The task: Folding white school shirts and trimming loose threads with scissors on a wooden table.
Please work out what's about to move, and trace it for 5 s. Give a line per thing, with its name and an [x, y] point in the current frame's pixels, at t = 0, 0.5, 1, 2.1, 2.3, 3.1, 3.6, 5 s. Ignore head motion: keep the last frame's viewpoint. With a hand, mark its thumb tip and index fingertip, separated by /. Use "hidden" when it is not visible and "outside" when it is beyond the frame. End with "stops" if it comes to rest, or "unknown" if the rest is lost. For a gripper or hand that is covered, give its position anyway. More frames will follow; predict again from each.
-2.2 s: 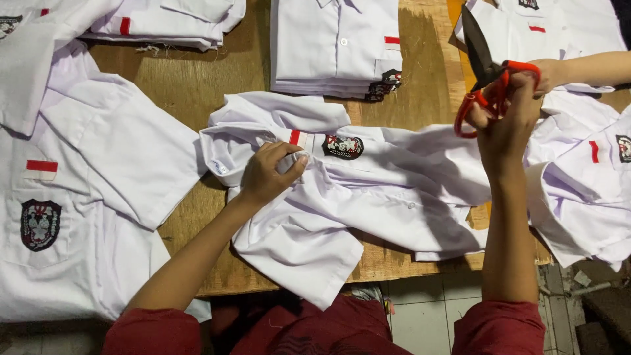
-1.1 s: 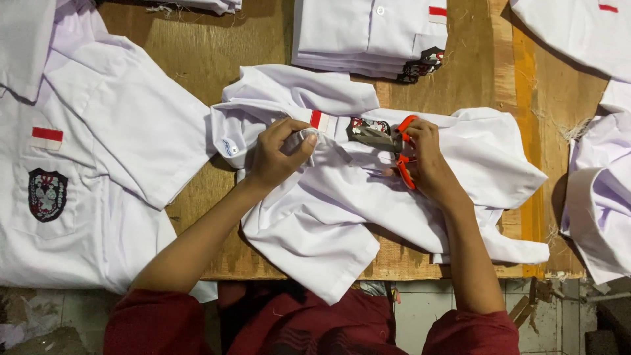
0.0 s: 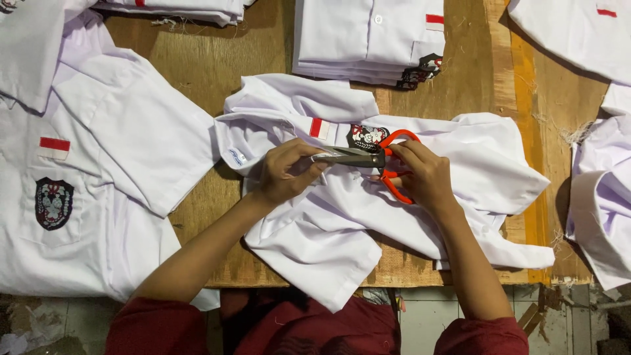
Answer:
red-handled scissors: [380, 160] [378, 162] [377, 161] [371, 170] [372, 169] [452, 101] [444, 91] [444, 91]
white school shirt with badge: [367, 187] [368, 186] [367, 186] [374, 186] [375, 187] [375, 188] [367, 188] [392, 194]
left hand: [326, 161]/[323, 157] [329, 169]/[325, 161] [332, 168]/[326, 162] [328, 165]/[322, 166] [329, 164]/[322, 164] [333, 160]/[329, 154] [300, 154]/[298, 149] [240, 157]/[245, 157]
right hand: [378, 182]/[390, 150] [380, 186]/[389, 149] [378, 188]/[387, 151] [369, 193]/[378, 160] [374, 195]/[380, 160] [476, 111]/[459, 96] [457, 105]/[449, 98] [618, 255]/outside

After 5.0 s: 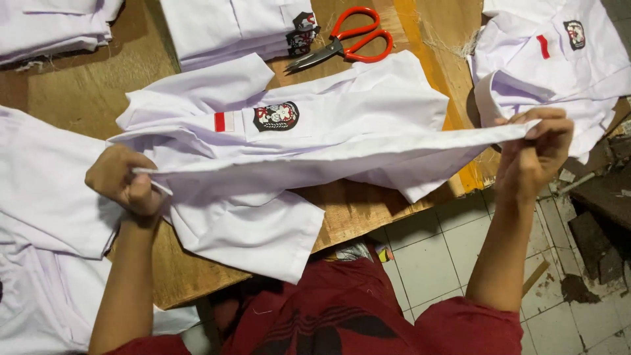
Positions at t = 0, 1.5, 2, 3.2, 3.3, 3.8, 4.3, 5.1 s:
white school shirt with badge: [301, 158] [290, 164] [294, 166] [291, 175] [291, 174] [292, 181] [299, 182] [308, 165]
left hand: [143, 175]/[151, 173] [157, 101]/[160, 109] [147, 100]/[142, 99] [116, 239]/[158, 213] [121, 256]/[160, 233] [126, 259]/[158, 242] [164, 226]/[160, 214] [179, 151]/[172, 161]
right hand: [511, 141]/[535, 134] [440, 104]/[437, 105] [450, 91]/[449, 92] [462, 185]/[445, 171] [467, 205]/[451, 179] [476, 194]/[476, 190] [460, 161]/[459, 153] [467, 97]/[478, 97]

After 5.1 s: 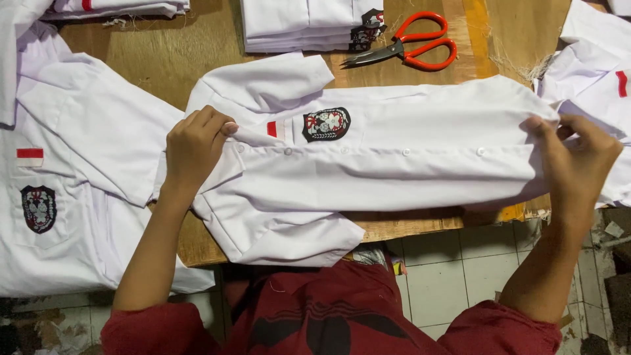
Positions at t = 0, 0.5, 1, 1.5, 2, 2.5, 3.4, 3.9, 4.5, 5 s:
left hand: [233, 120]/[224, 129] [227, 123]/[229, 123] [273, 167]/[287, 158] [264, 157]/[275, 147] [231, 239]/[249, 237] [219, 244]/[234, 239] [245, 164]/[224, 136] [250, 129]/[247, 120] [253, 127]/[255, 152] [251, 138]/[242, 131]
right hand: [530, 121]/[542, 122] [559, 110]/[545, 118] [509, 171]/[518, 162] [506, 174]/[509, 162] [538, 160]/[548, 156] [519, 182]/[516, 176] [260, 126]/[257, 120] [276, 118]/[275, 108] [254, 113]/[253, 110] [266, 121]/[263, 119]

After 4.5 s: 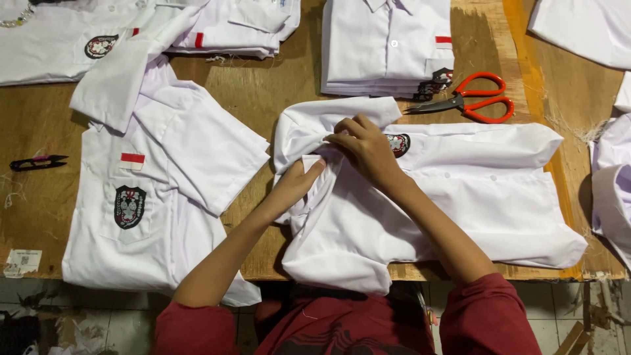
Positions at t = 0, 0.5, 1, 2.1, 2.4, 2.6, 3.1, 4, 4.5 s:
left hand: [329, 155]/[324, 178] [325, 164]/[315, 157] [332, 183]/[328, 179] [322, 177]/[313, 186] [323, 173]/[316, 183] [325, 166]/[318, 179] [325, 160]/[318, 177] [304, 169]/[307, 137] [292, 152]/[315, 147]
right hand: [331, 143]/[330, 140] [340, 150]/[338, 149] [337, 165]/[340, 164] [335, 181]/[341, 180] [331, 174]/[337, 179] [332, 167]/[333, 175] [331, 161]/[331, 171] [332, 168]/[335, 161] [335, 166]/[334, 160]

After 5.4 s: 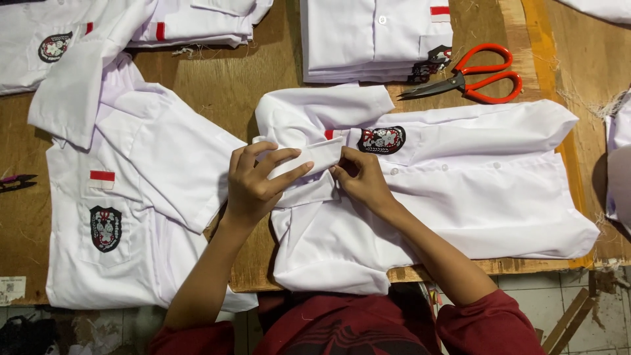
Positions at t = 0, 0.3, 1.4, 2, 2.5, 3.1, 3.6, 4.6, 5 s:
left hand: [286, 162]/[308, 163] [279, 173]/[294, 131] [340, 153]/[341, 152] [332, 152]/[336, 147] [332, 153]/[336, 153] [330, 155]/[336, 152] [310, 187]/[314, 145] [281, 131]/[292, 140] [288, 135]/[297, 142]
right hand: [331, 169]/[337, 171] [334, 170]/[340, 172] [354, 155]/[352, 161] [347, 152]/[341, 151] [347, 154]/[340, 155] [344, 156]/[341, 151] [344, 144]/[350, 137] [335, 163]/[329, 154] [333, 173]/[329, 163]

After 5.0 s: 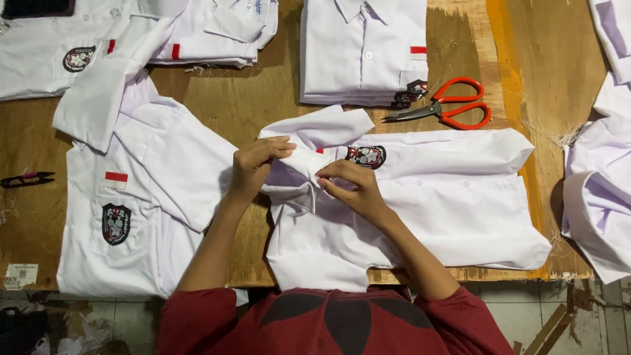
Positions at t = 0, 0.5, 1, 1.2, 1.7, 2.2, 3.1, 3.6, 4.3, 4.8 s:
red-handled scissors: [438, 107] [438, 107] [438, 107] [438, 107] [438, 107] [438, 107] [438, 107] [473, 127] [495, 139] [495, 139]
white school shirt with badge: [392, 197] [389, 194] [390, 196] [394, 200] [383, 205] [373, 185] [378, 199] [372, 200] [362, 195] [383, 229]
left hand: [283, 148]/[291, 155] [287, 154]/[295, 156] [290, 159]/[302, 158] [277, 166]/[294, 153] [286, 224]/[278, 212] [231, 122]/[241, 111] [300, 170]/[292, 154] [330, 211]/[320, 218] [325, 230]/[292, 189] [272, 254]/[257, 235]
right hand: [320, 183]/[316, 175] [316, 179]/[318, 176] [317, 176]/[320, 176] [341, 180]/[337, 170] [383, 171]/[388, 154] [452, 179]/[467, 178] [489, 155]/[493, 169] [462, 141]/[479, 142] [429, 188]/[438, 165] [480, 235]/[502, 197]

